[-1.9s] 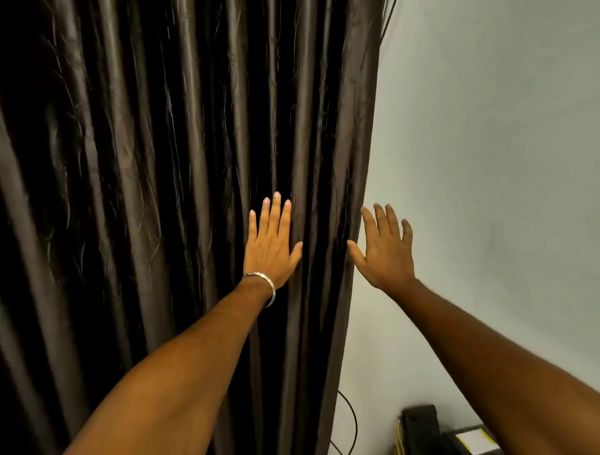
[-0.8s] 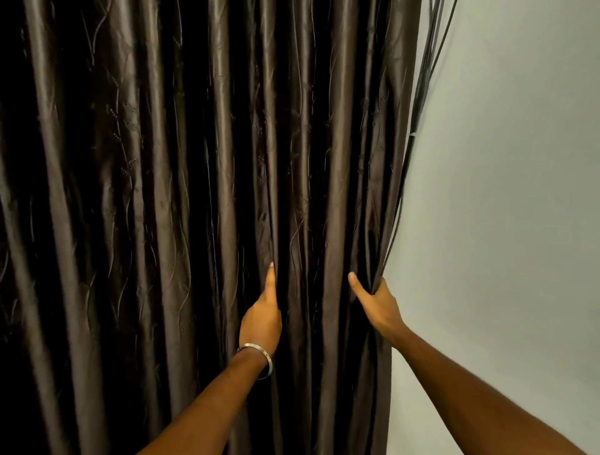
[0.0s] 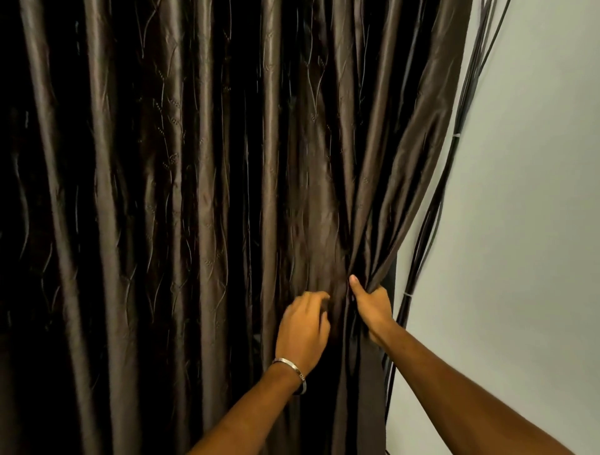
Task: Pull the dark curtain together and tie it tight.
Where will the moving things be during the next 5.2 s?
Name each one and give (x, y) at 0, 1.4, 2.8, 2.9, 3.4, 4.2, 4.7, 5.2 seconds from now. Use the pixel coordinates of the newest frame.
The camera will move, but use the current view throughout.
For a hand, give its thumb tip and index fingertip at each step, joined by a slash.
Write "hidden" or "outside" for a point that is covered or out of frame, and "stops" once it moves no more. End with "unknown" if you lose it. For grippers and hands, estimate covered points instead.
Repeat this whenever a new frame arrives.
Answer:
dark brown curtain panel: (349, 239) (345, 247) (340, 249) (340, 250) (332, 247) stops
dark fabric curtain tie: hidden hidden hidden hidden hidden (335, 300) (324, 309) (324, 311)
left hand: (326, 314)/(329, 296) (315, 310)/(314, 299) (349, 308)/(322, 294) (354, 307)/(324, 295) (342, 299)/(331, 293) (336, 287)/(330, 311) (323, 296)/(336, 306) (325, 292)/(340, 296)
right hand: (351, 277)/(356, 278) (329, 283)/(335, 279) (315, 309)/(318, 291) (316, 320)/(310, 308) (348, 321)/(333, 293) (349, 302)/(336, 300) (323, 301)/(318, 322) (324, 301)/(312, 316)

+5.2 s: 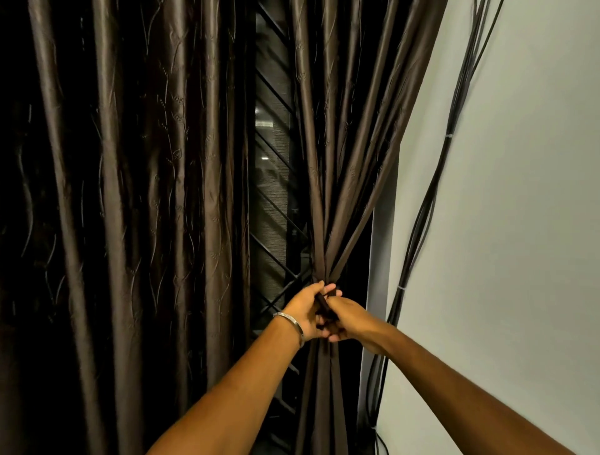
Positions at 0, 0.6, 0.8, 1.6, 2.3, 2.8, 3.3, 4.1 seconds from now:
dark brown curtain panel: (333, 239) (330, 241) (330, 242) (333, 246) (333, 247) (337, 246) (339, 246) (348, 243)
dark fabric curtain tie: (323, 302) (329, 295) (327, 294) (327, 296) (324, 294) (325, 297) (328, 300) (338, 296)
left hand: (324, 284)/(339, 288) (326, 283)/(322, 294) (325, 285)/(326, 297) (321, 300)/(324, 302) (322, 304)/(323, 302) (325, 308)/(328, 303) (327, 314)/(320, 316) (330, 321)/(323, 320)
right hand: (324, 292)/(312, 307) (336, 296)/(338, 305) (333, 299)/(327, 305) (331, 305)/(344, 288) (324, 296)/(323, 286) (320, 299)/(328, 294) (331, 290)/(339, 293) (355, 275)/(355, 275)

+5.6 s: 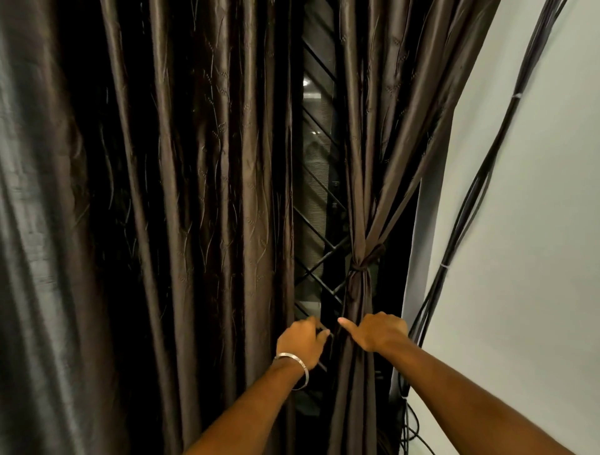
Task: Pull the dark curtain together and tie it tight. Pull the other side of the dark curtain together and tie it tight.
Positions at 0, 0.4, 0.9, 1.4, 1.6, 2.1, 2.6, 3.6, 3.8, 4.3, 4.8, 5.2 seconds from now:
dark brown curtain panel: (371, 220) (370, 224) (357, 212) stops
dark brown curtain panel: (180, 225) (180, 225) (114, 220) (97, 217) (115, 214) (139, 207) (136, 202) (124, 201) (144, 205) (119, 203) (127, 204) (141, 206)
left hand: (327, 326)/(317, 324) (288, 317)/(275, 335) (230, 288)/(213, 304) (180, 273)/(157, 255) (179, 273)/(172, 267) (180, 274)/(177, 272) (193, 280)/(198, 271) (199, 275)/(194, 266) (175, 267)/(150, 254) (201, 288)/(210, 264) (160, 256)/(125, 252) (147, 253)/(101, 253)
right hand: (338, 319)/(372, 326) (320, 323)/(344, 322) (240, 271)/(270, 260) (252, 269)/(257, 270) (265, 263)/(264, 263) (277, 271)/(282, 265) (247, 268)/(256, 268) (227, 257)/(242, 262) (233, 256)/(249, 260) (190, 262)/(204, 254) (225, 254)/(242, 261) (225, 252)/(241, 261)

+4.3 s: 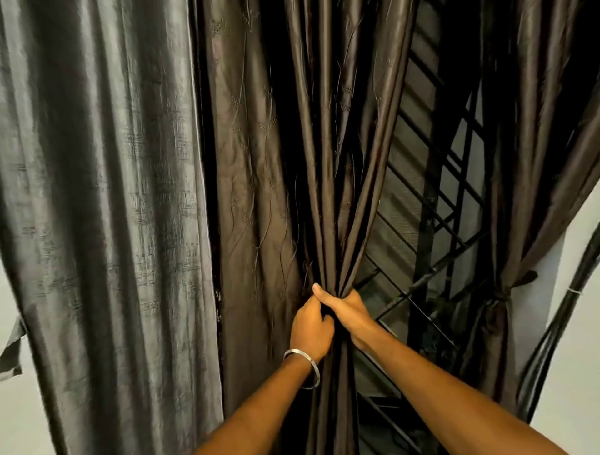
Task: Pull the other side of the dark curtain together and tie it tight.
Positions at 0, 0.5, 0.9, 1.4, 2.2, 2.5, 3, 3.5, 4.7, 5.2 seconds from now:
dark brown curtain panel: (309, 230) (307, 231) (307, 231) (318, 229) (323, 227) (317, 227) (326, 211) (328, 195) (322, 188) (323, 188)
left hand: (324, 317)/(328, 291) (280, 282)/(243, 278) (264, 278)/(217, 278) (317, 282)/(286, 267) (344, 276)/(307, 262) (334, 272)/(294, 258) (347, 238)/(310, 226) (349, 238)/(322, 221) (354, 163)/(311, 162) (342, 160)/(325, 157)
right hand: (314, 289)/(321, 280) (341, 278)/(352, 286) (340, 277)/(350, 286) (318, 300)/(319, 281) (326, 288)/(323, 278) (332, 274)/(334, 261) (316, 217)/(317, 216) (311, 206)/(324, 210) (335, 169)/(317, 178) (331, 156)/(308, 164)

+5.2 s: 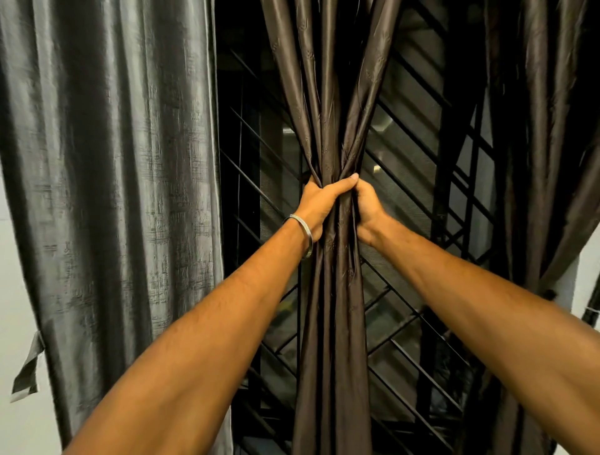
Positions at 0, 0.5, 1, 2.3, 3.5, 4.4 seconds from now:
dark fabric curtain tie: (279, 218) (279, 218) (298, 169) (363, 175) (357, 173) (360, 151)
left hand: (356, 180)/(338, 177) (353, 182)/(336, 175) (349, 179)/(324, 176) (333, 168)/(347, 179) (331, 181)/(334, 185) (336, 189)/(345, 191)
right hand: (344, 176)/(321, 183) (337, 193)/(333, 185) (339, 189)/(356, 186) (350, 200)/(337, 198) (345, 180)/(341, 190) (346, 176)/(340, 188)

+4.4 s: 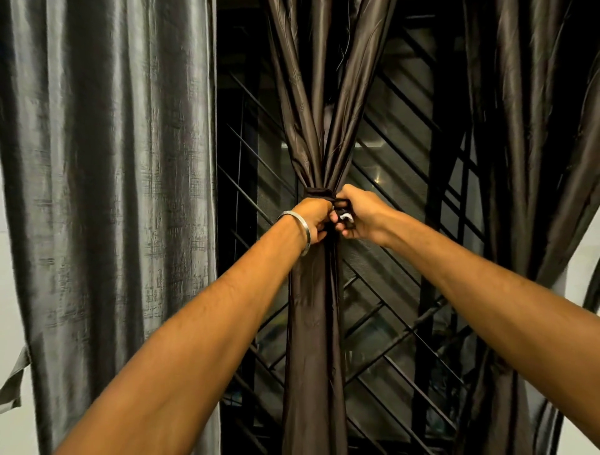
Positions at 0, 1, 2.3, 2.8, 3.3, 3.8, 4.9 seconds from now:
dark brown curtain panel: (321, 220) (318, 227) (317, 236) (317, 237) (313, 232) (315, 232) (301, 224)
dark fabric curtain tie: (326, 196) (326, 194) (320, 209) (317, 206) (314, 204) (321, 198) (298, 199)
left hand: (329, 210)/(337, 212) (319, 201)/(321, 206) (320, 212)/(320, 210) (313, 211)/(303, 210) (313, 211)/(307, 207) (296, 207)/(291, 210) (284, 217)/(281, 217)
right hand: (338, 198)/(332, 209) (346, 196)/(340, 194) (323, 210)/(327, 211) (316, 207)/(318, 198) (319, 199)/(326, 199) (346, 176)/(352, 177) (284, 188)/(301, 192)

